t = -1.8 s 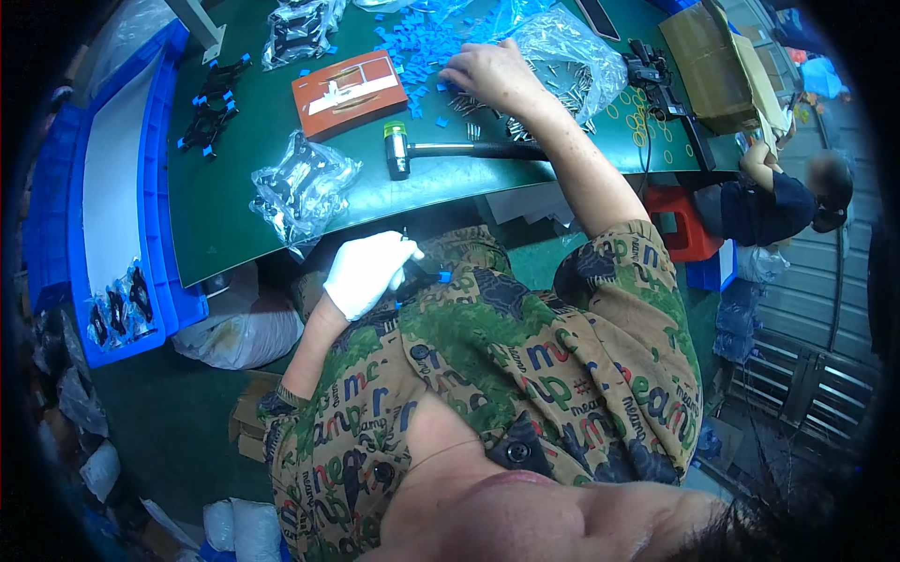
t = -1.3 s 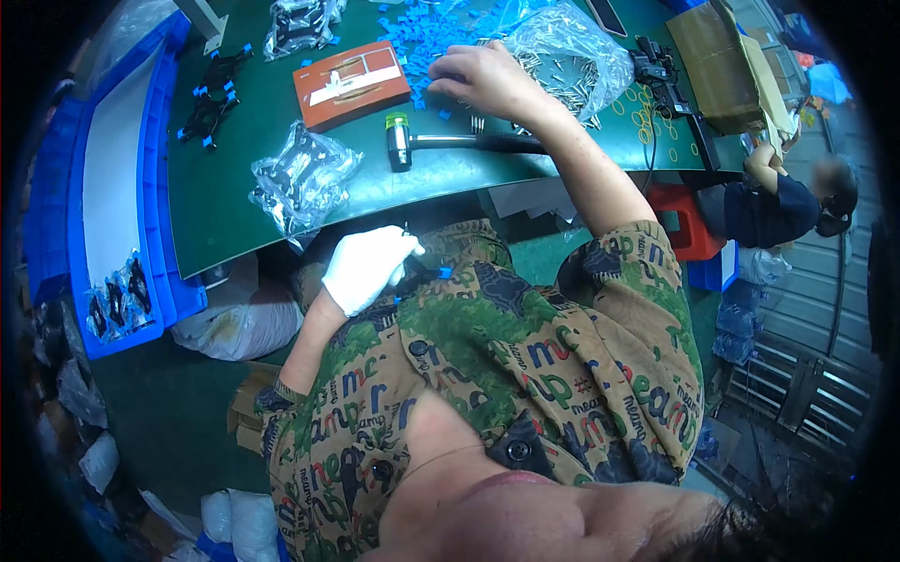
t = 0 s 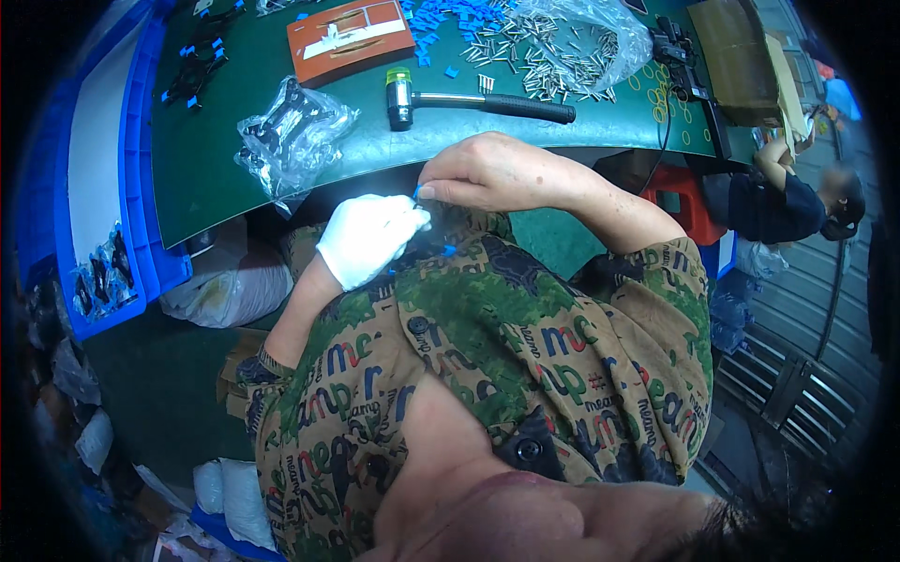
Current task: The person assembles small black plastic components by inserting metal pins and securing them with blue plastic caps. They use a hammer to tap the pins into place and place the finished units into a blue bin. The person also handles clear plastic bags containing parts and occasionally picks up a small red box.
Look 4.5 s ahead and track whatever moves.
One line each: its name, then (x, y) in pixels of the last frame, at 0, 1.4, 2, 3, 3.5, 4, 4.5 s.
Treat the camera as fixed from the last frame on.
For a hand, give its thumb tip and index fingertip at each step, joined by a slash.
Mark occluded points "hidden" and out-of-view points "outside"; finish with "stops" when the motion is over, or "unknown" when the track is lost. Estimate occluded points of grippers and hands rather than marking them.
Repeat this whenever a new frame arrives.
black X-shaped bracket: (425, 246) (344, 28) (347, 21) outside (343, 21) (344, 21) (212, 75)
mallet with yellow-green tip and black handle: (470, 103) (465, 101) outside (522, 36) (460, 19) outside (495, 84)
left hand: (419, 221)/(416, 227) (317, 30)/(331, 13) (328, 24)/(344, 18) (326, 11)/(305, 4) (341, 29)/(319, 26) (344, 33)/(325, 26) (212, 83)/(209, 71)
right hand: (430, 198)/(430, 190) (452, 110)/(459, 94) outside (492, 38)/(493, 4) (431, 16)/outside (432, 2)/outside (474, 95)/(465, 58)

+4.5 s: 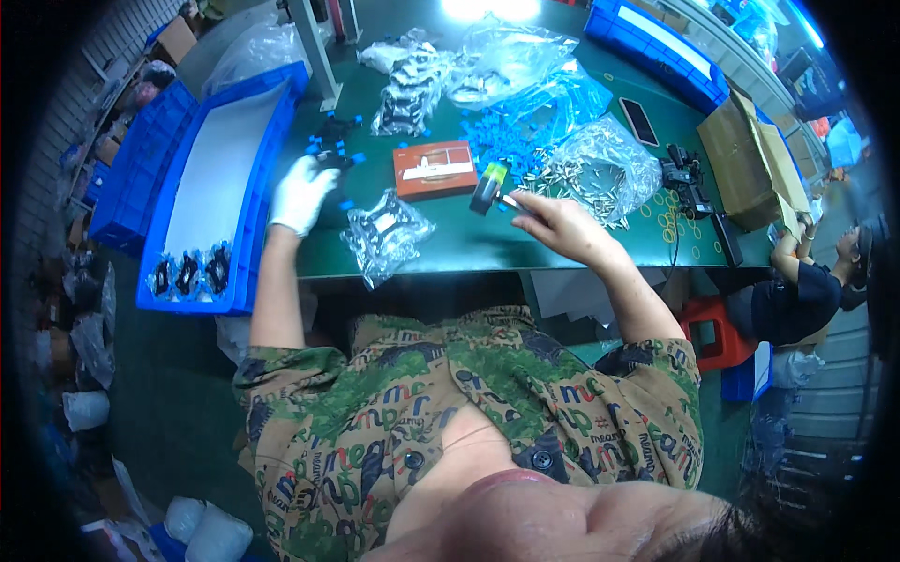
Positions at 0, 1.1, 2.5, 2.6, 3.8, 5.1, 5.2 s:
black X-shaped bracket: (330, 167) (302, 200) stops
black X-shaped bracket: hidden (397, 260) (406, 266) (407, 265) (424, 282) (426, 298) (425, 302)
mallet with yellow-green tip and black handle: (530, 214) (515, 235) stops
small clear plastic bag: hidden (398, 260) (415, 272) (415, 272) (439, 271) (552, 114) (511, 77)
left hand: (332, 173)/(329, 163) (389, 297)/(409, 289) (380, 267)/(402, 258) (382, 266)/(403, 256) (365, 291)/(418, 264) (406, 281)/(424, 268) (407, 288)/(426, 278)
right hand: (518, 224)/(514, 196) (428, 251)/(426, 242) (437, 262)/(435, 258) (439, 258)/(437, 257) (456, 283)/(457, 277) (551, 126)/(544, 111) (520, 91)/(511, 83)

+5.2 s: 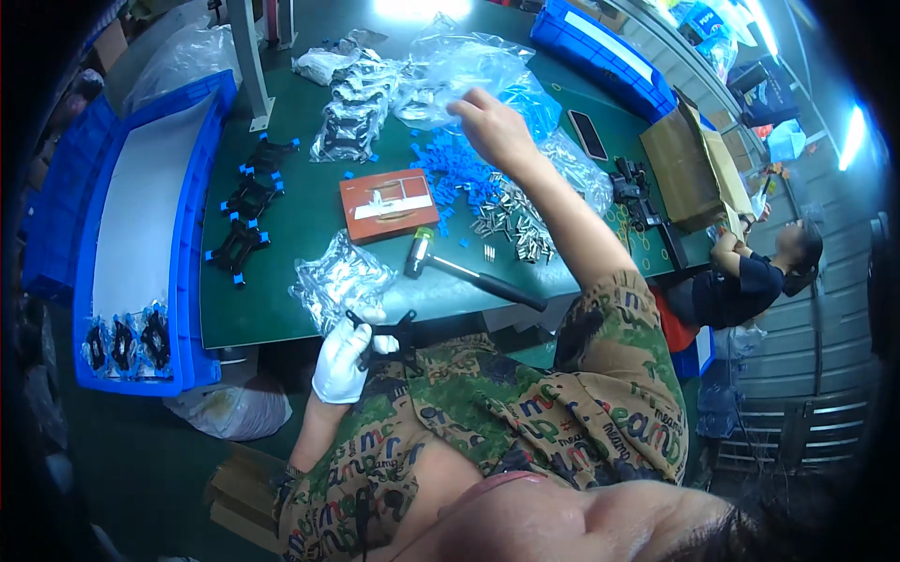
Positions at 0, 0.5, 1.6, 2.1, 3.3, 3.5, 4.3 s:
black X-shaped bracket: (381, 341) (379, 341) (413, 337) (420, 333) (435, 334) (427, 333) (428, 335)
small clear plastic bag: (456, 107) (474, 67) hidden hidden hidden hidden hidden
left hand: (361, 329)/(379, 317) (365, 343)/(376, 321) (405, 330)/(412, 315) (410, 327)/(419, 315) (428, 331)/(432, 316) (425, 330)/(427, 318) (422, 333)/(423, 318)
right hand: (464, 120)/(455, 112) (473, 85)/(475, 84) (484, 256)/(475, 247) (504, 268)/(494, 260) (453, 318)/(445, 317) (454, 308)/(436, 305) (436, 336)/(422, 301)

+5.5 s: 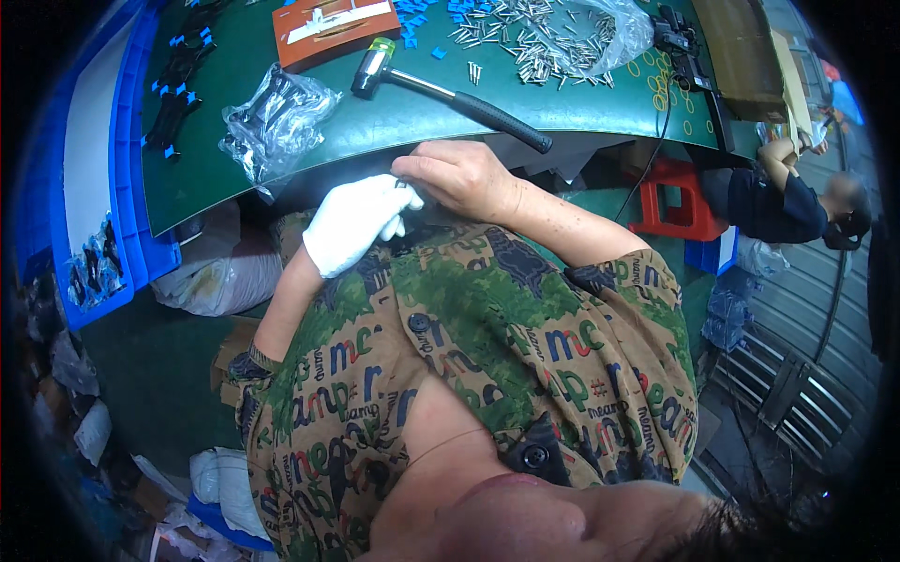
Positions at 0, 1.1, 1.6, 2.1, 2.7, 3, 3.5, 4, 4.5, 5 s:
black X-shaped bracket: (411, 214) (403, 224) (408, 224) (414, 235) (407, 226) (372, 184) (261, 178) (383, 179) (412, 167) (408, 181)
small blue plastic cap: hidden (417, 118) (403, 188) (404, 200) (353, 188) (328, 183) (291, 176) (363, 213) (384, 210) hidden
left hand: (405, 199)/(411, 208) (402, 202)/(405, 214) (404, 205)/(405, 216) (406, 214)/(409, 225) (391, 208)/(398, 220) (354, 196)/(369, 162) (242, 180)/(246, 143) (380, 163)/(392, 138) (403, 164)/(415, 147) (405, 175)/(405, 155)
right hand: (413, 180)/(401, 167) (426, 123)/(433, 116) (412, 194)/(422, 187) (410, 207)/(428, 202) (417, 211)/(433, 199) (496, 70)/(486, 60) (506, 78)/(488, 66) (544, 122)/(529, 104) (553, 134)/(548, 120) (414, 185)/(409, 158)

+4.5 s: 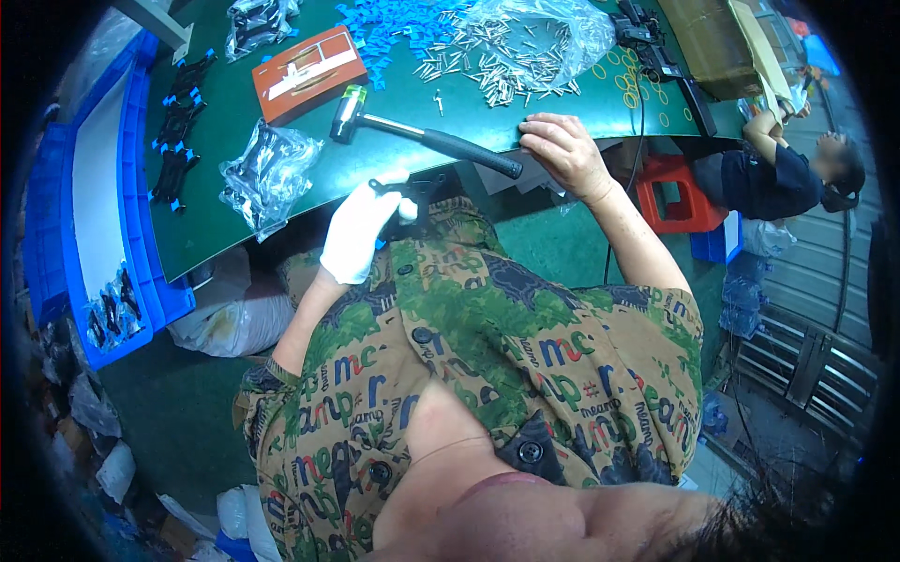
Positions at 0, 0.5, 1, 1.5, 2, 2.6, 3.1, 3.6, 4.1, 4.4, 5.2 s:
black X-shaped bracket: (401, 201) (399, 214) (401, 216) (399, 220) (403, 231) (397, 231) (396, 231) (396, 232) (399, 232) (402, 236) (415, 253)
small blue plastic cap: hidden hidden hidden hidden hidden hidden hidden (392, 86) (381, 199) (387, 205) (399, 227)
left hand: (392, 199)/(402, 181) (394, 209)/(393, 190) (397, 214)/(395, 196) (392, 208)/(408, 203) (394, 221)/(406, 214) (393, 213)/(405, 216) (393, 215)/(404, 214) (393, 219)/(403, 216) (389, 219)/(395, 219) (395, 221)/(394, 231) (405, 245)/(406, 246)
right hand: (532, 151)/(524, 138) (401, 219)/(393, 194) (397, 215)/(399, 195) (403, 188)/(386, 174) (411, 200)/(389, 190) (402, 81)/(400, 72) (411, 69)/(408, 62) (394, 85)/(416, 76) (390, 199)/(388, 188) (396, 213)/(405, 200) (410, 234)/(418, 221)

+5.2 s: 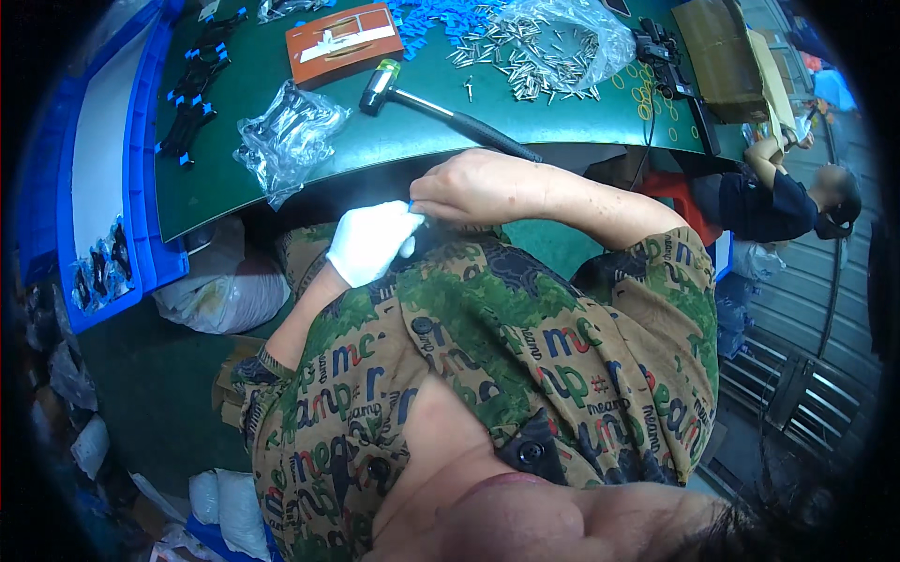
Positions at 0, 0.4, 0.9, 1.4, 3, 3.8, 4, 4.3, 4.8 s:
small blue plastic cap: (411, 207) (410, 196) (464, 64) (415, 184) (400, 193) (400, 198) (405, 205) (412, 213) hidden
right hand: (422, 214)/(429, 203) (421, 202)/(428, 198) (471, 74)/(469, 87) (425, 187)/(429, 186) (405, 194)/(412, 198) (407, 202)/(419, 199) (413, 208)/(425, 204) (421, 217)/(436, 210) (419, 243)/(455, 245)

